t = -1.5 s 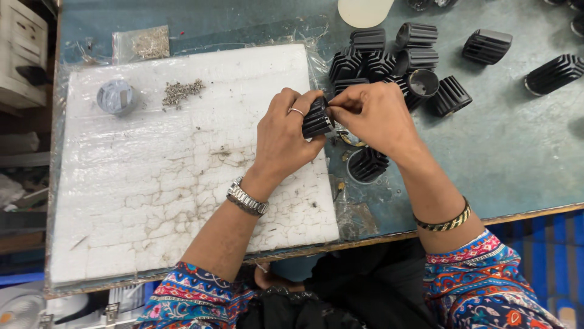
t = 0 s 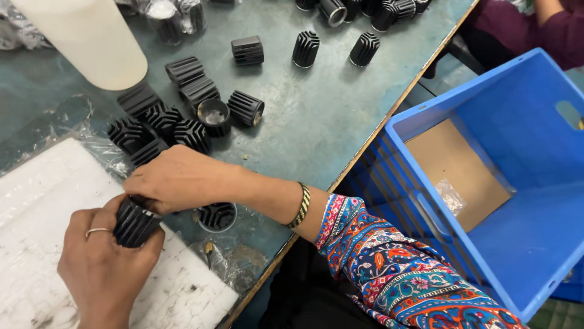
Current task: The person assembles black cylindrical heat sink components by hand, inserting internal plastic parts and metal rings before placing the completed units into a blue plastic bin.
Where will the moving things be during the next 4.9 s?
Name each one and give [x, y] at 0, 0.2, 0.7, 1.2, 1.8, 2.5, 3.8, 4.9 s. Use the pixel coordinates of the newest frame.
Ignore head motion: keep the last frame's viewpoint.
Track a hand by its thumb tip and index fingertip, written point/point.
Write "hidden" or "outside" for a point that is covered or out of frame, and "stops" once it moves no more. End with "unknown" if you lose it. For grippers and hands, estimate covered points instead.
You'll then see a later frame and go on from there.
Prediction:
black finned cylindrical heat sink: [136, 222] [132, 223] [132, 217] [129, 215] [136, 209] [139, 210] [139, 216] [92, 217]
left hand: [148, 230]/[122, 201] [146, 232]/[119, 199] [157, 226]/[128, 201] [154, 230]/[130, 197] [162, 224]/[148, 203] [138, 231]/[145, 197] [152, 214]/[124, 207] [62, 222]/[87, 214]
right hand: [143, 208]/[141, 193] [140, 202]/[137, 187] [146, 172]/[149, 164] [160, 182]/[161, 171] [147, 180]/[131, 180] [158, 173]/[143, 161] [141, 194]/[127, 192] [152, 183]/[121, 173]

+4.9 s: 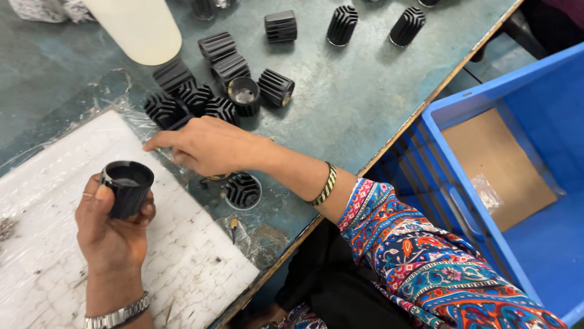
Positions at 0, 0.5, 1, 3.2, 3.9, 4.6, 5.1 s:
black finned cylindrical heat sink: [127, 188] [113, 185] [111, 177] [73, 194] [245, 143] [205, 207] [217, 233]
small blue folding blade: hidden hidden hidden hidden [273, 90] [291, 209] [285, 194]
left hand: [101, 191]/[123, 185] [69, 181]/[118, 177] [66, 164]/[105, 176] [115, 178]/[134, 176] [270, 113]/[266, 106] [246, 206]/[243, 199] [264, 213]/[260, 229]
right hand: [181, 160]/[154, 148] [150, 164]/[120, 160] [142, 121]/[115, 107] unknown

